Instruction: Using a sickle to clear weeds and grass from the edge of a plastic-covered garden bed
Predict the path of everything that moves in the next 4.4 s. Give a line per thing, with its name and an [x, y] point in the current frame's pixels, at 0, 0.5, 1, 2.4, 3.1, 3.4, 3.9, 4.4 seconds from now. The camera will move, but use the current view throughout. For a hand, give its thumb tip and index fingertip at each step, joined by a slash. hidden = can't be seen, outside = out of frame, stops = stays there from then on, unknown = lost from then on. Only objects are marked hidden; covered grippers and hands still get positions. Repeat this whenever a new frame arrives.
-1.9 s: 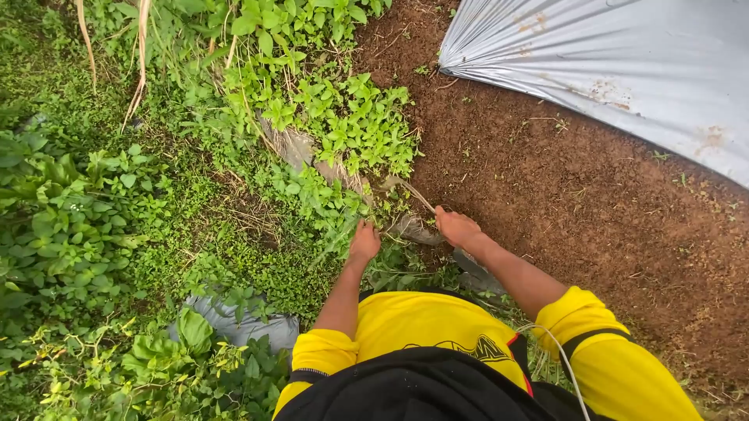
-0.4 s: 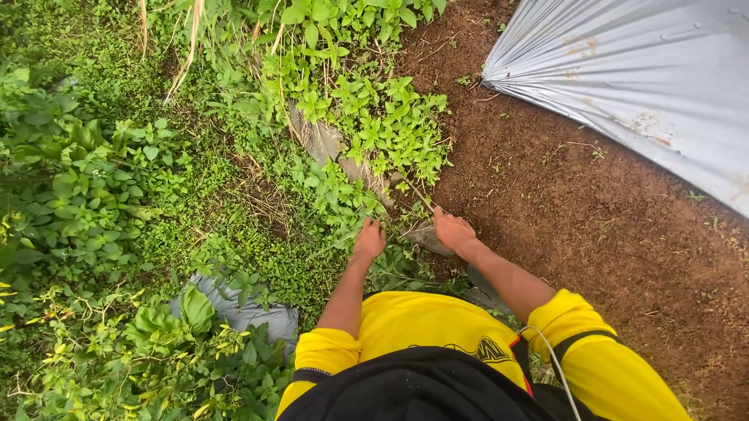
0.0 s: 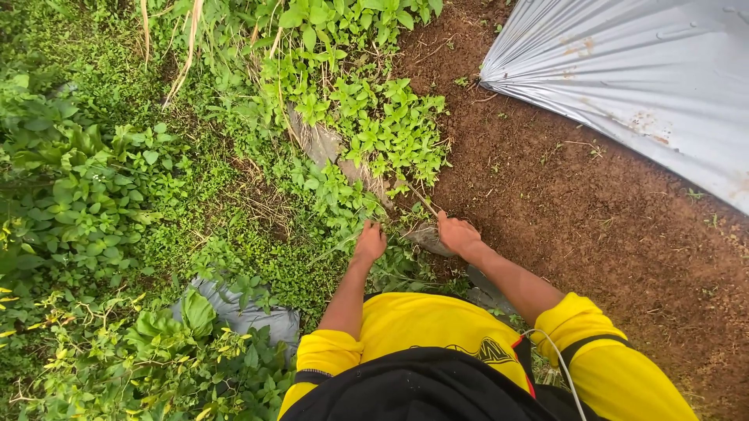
curved sickle with wooden handle: [426, 202] [428, 211] [427, 228] [464, 219] [456, 230] [442, 206] [435, 219] [432, 230]
left hand: [385, 235]/[382, 233] [385, 239]/[381, 237] [383, 244]/[381, 228] [437, 214]/[421, 208] [388, 224]/[385, 229] [394, 214]/[389, 206] [397, 237]/[390, 219] [394, 237]/[384, 221]
right hand: [437, 226]/[442, 216] [445, 235]/[443, 222] [445, 255]/[444, 240] [480, 245]/[482, 242] [465, 255]/[467, 250] [453, 227]/[456, 218] [446, 243]/[449, 234] [446, 250]/[447, 240]

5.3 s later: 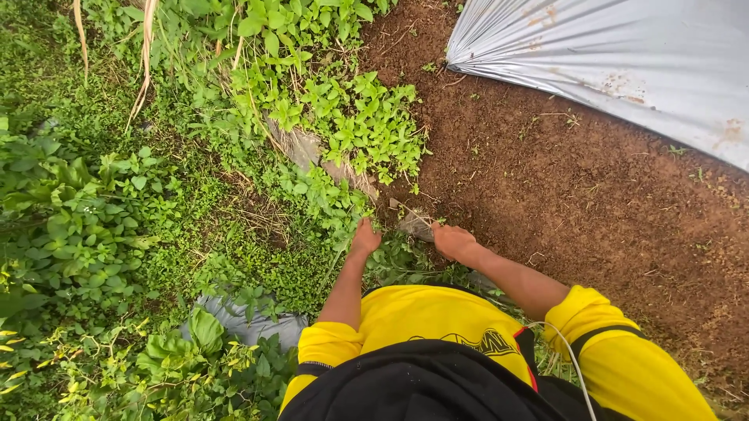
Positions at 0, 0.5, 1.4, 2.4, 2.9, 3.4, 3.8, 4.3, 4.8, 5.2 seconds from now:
curved sickle with wooden handle: [419, 218] [415, 225] [441, 215] [450, 225] [455, 222] [453, 212] [458, 215] [476, 174] [437, 92] [431, 94]
left hand: [382, 232]/[372, 220] [379, 233]/[370, 222] [399, 212]/[388, 215] [389, 202]/[392, 203] [401, 210]/[398, 213] [389, 221]/[380, 220] [395, 228]/[387, 224] [382, 214]/[378, 213] [394, 138]/[375, 102] [386, 147]/[378, 143]
right hand: [439, 237]/[437, 226] [434, 242]/[433, 230] [457, 230]/[457, 217] [453, 254]/[454, 258] [466, 251]/[464, 255] [465, 239]/[465, 242] [469, 242]/[468, 243] [476, 202]/[480, 196] [438, 123]/[435, 126] [426, 123]/[434, 120]

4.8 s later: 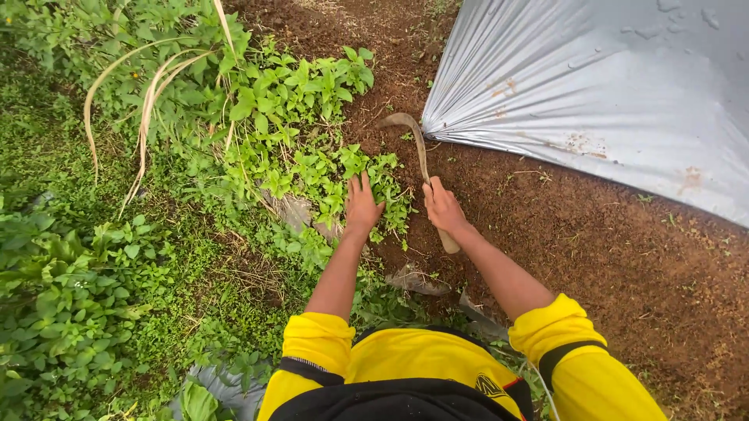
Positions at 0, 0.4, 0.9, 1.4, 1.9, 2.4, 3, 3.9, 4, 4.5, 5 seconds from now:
curved sickle with wooden handle: [423, 158] [417, 159] [413, 164] [422, 160] [412, 163] [409, 176] [414, 187] [406, 176] [412, 197] [405, 174] [444, 163]
left hand: [385, 203]/[365, 171] [379, 208]/[371, 205] [377, 210]/[371, 199] [376, 209]/[369, 183] [374, 208]/[369, 186] [372, 209]/[368, 192] [374, 206]/[352, 183] [385, 201]/[358, 178] [379, 197]/[352, 176] [370, 194]/[365, 191] [387, 199]/[374, 168]
right hand: [426, 186]/[424, 188] [415, 186]/[422, 181] [410, 190]/[418, 185] [418, 187]/[426, 183] [409, 188]/[417, 184] [409, 200]/[417, 195] [416, 213]/[423, 208] [404, 198]/[411, 193] [412, 219]/[418, 213] [403, 202]/[409, 196] [434, 192]/[443, 187]

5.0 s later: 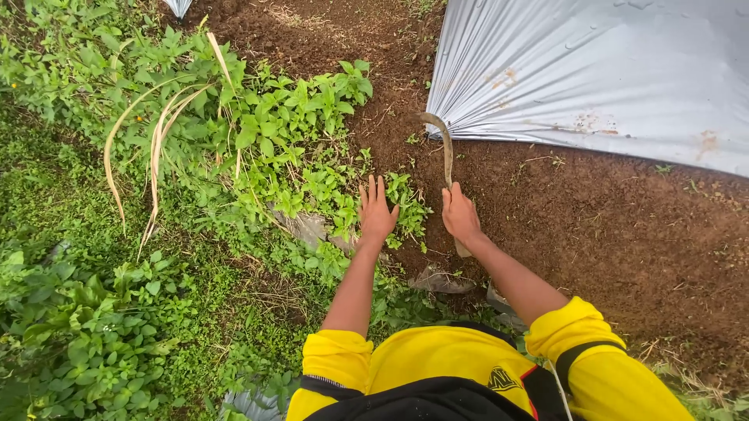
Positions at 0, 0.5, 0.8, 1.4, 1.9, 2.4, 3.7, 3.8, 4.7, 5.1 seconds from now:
curved sickle with wooden handle: [448, 161] [450, 170] [454, 179] [452, 177] [449, 180] [441, 177] [446, 193] [444, 188] [437, 186] [434, 178]
left hand: [396, 206]/[380, 176] [395, 209]/[380, 178] [396, 208]/[380, 178] [395, 209]/[379, 179] [391, 210]/[378, 178] [385, 213]/[361, 184] [390, 222]/[368, 197] stops
right hand: [443, 192]/[451, 185] [451, 200]/[455, 204] [455, 209]/[459, 215] [451, 206]/[457, 198] [449, 205]/[454, 198] [444, 202]/[447, 194] [449, 218]/[453, 205] [448, 211]/[450, 202] [441, 207]/[444, 202] [437, 199]/[436, 202]

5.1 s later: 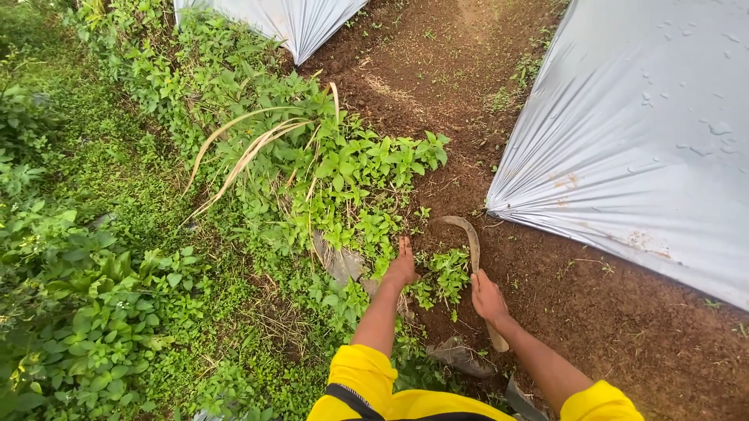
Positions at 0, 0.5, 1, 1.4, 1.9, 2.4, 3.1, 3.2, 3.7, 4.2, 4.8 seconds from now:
curved sickle with wooden handle: [475, 254] [485, 260] [469, 263] [470, 255] [465, 265] [470, 275] [490, 286] [499, 275] [507, 307] [493, 284] [520, 358]
left hand: [423, 282]/[409, 249] [420, 280]/[407, 252] [414, 295]/[402, 270] [413, 290]/[404, 271] [418, 283]/[404, 254] [417, 283]/[401, 254] [455, 276]/[437, 260] [463, 279]/[442, 268] [445, 285]/[442, 283] [441, 282]/[432, 278] [442, 294]/[437, 291]
right hand: [474, 274]/[471, 276] [480, 283]/[484, 279] [459, 290]/[469, 282] [467, 286]/[469, 302] [463, 299]/[465, 307] [471, 307]/[475, 301] [488, 316]/[491, 315] [494, 305]/[494, 299] [503, 338]/[514, 322] [489, 305]/[492, 301] [526, 383]/[527, 375]

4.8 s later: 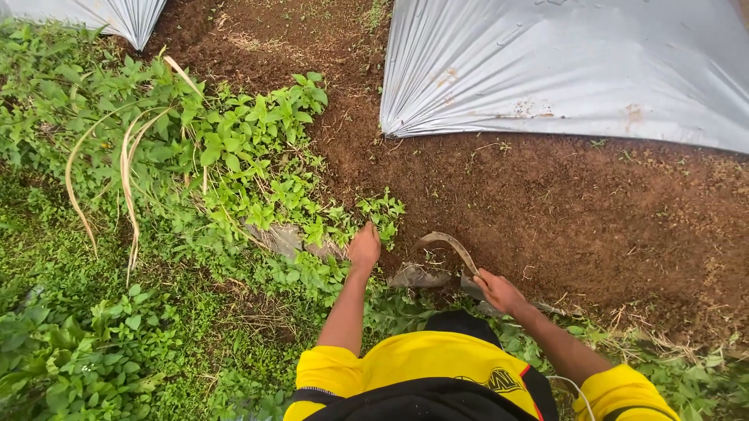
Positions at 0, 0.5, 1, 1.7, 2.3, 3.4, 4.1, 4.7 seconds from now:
curved sickle with wooden handle: [466, 257] [511, 295] [533, 302] [540, 304] [588, 270] [610, 198] [605, 202] [641, 211]
left hand: [378, 231]/[375, 230] [436, 200]/[422, 196] [417, 201]/[423, 190] [424, 201]/[419, 198] [490, 213]/[497, 205] [525, 179]/[529, 145] [534, 175]/[528, 148] [535, 175]/[528, 148]
right hand: [476, 277]/[477, 269] [510, 318]/[508, 329] [531, 324]/[522, 327] [537, 325]/[543, 341] [583, 291]/[577, 303] [590, 221]/[577, 226] [590, 220]/[575, 228] [617, 229]/[603, 237]

